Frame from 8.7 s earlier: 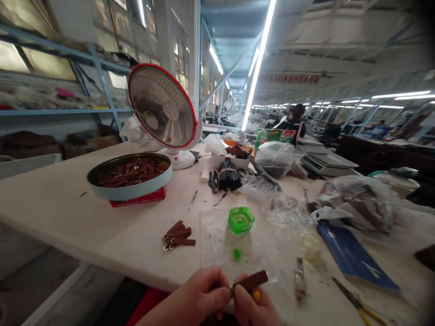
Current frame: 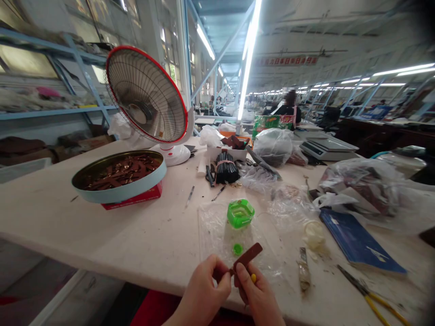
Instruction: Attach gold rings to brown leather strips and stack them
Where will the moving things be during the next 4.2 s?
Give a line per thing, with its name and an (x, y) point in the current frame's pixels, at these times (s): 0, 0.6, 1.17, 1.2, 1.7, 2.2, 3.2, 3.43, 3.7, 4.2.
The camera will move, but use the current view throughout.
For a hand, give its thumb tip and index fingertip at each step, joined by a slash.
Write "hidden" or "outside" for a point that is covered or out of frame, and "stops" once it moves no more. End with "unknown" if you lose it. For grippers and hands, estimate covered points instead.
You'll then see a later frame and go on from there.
yellow-handled awl: (253, 279) (253, 285) (258, 286) (258, 286) (252, 296) (253, 290) (254, 279) (269, 261) (262, 252) (266, 257)
brown leather strip with gold ring: (247, 257) (248, 266) (252, 269) (251, 269) (248, 270) (254, 283) (240, 259) (236, 257) (228, 251) (228, 252)
left hand: (227, 274)/(226, 280) (224, 280)/(224, 284) (232, 294)/(233, 295) (233, 296)/(231, 294) (231, 291)/(222, 293) (232, 287)/(229, 293) (228, 275)/(227, 280) (225, 269)/(224, 274) (220, 263)/(219, 270) (222, 266)/(219, 271)
right hand: (236, 265)/(232, 273) (235, 272)/(234, 283) (239, 277)/(240, 289) (238, 279)/(239, 289) (234, 281)/(231, 283) unknown

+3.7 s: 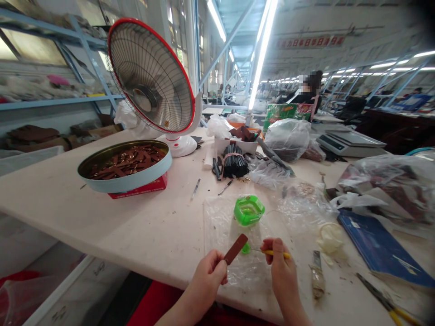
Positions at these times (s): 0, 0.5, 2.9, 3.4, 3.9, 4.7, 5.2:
yellow-handled awl: (273, 254) (279, 261) hidden hidden (266, 280) (251, 287) (259, 300)
brown leather strip with gold ring: (235, 249) (235, 250) (192, 236) stops
brown leather strip with gold ring: hidden hidden hidden hidden (253, 259) (242, 266) (253, 275)
left hand: (227, 263)/(226, 270) (229, 266)/(225, 271) (132, 173)/(131, 171) (129, 154)/(127, 151) (230, 272)/(220, 264) (230, 301)/(221, 292) (237, 298)/(223, 294)
right hand: (276, 238)/(265, 243) (286, 245)/(271, 251) unknown

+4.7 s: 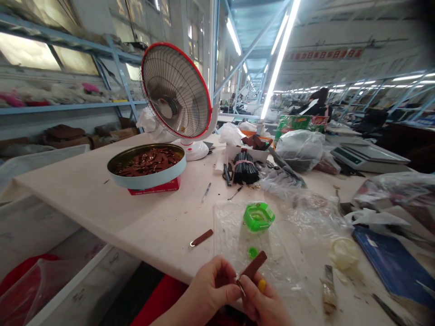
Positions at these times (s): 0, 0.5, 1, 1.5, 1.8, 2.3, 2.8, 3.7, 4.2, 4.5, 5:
yellow-handled awl: (261, 285) (269, 296) (271, 291) (281, 258) (286, 263) (284, 280) (271, 295) hidden hidden hidden (273, 304)
brown leather strip with gold ring: (253, 266) (264, 275) (256, 269) (241, 247) (243, 249) (256, 261) (260, 273) (202, 238) stops
brown leather strip with gold ring: hidden hidden hidden hidden hidden hidden hidden hidden hidden (192, 190) (275, 292)
left hand: (243, 293)/(233, 285) (249, 291)/(235, 287) (241, 279)/(242, 284) (234, 254)/(231, 263) (236, 257)/(233, 264) (246, 273)/(243, 279) (244, 285)/(244, 289) (163, 169)/(162, 169) (150, 165)/(147, 167) (174, 191)/(173, 200) (239, 282)/(234, 285)
right hand: (242, 275)/(240, 286) (251, 278)/(246, 285) (258, 271)/(252, 281) (277, 244)/(269, 252) (289, 250)/(277, 257) (297, 261)/(282, 274) (254, 275)/(255, 293) unknown

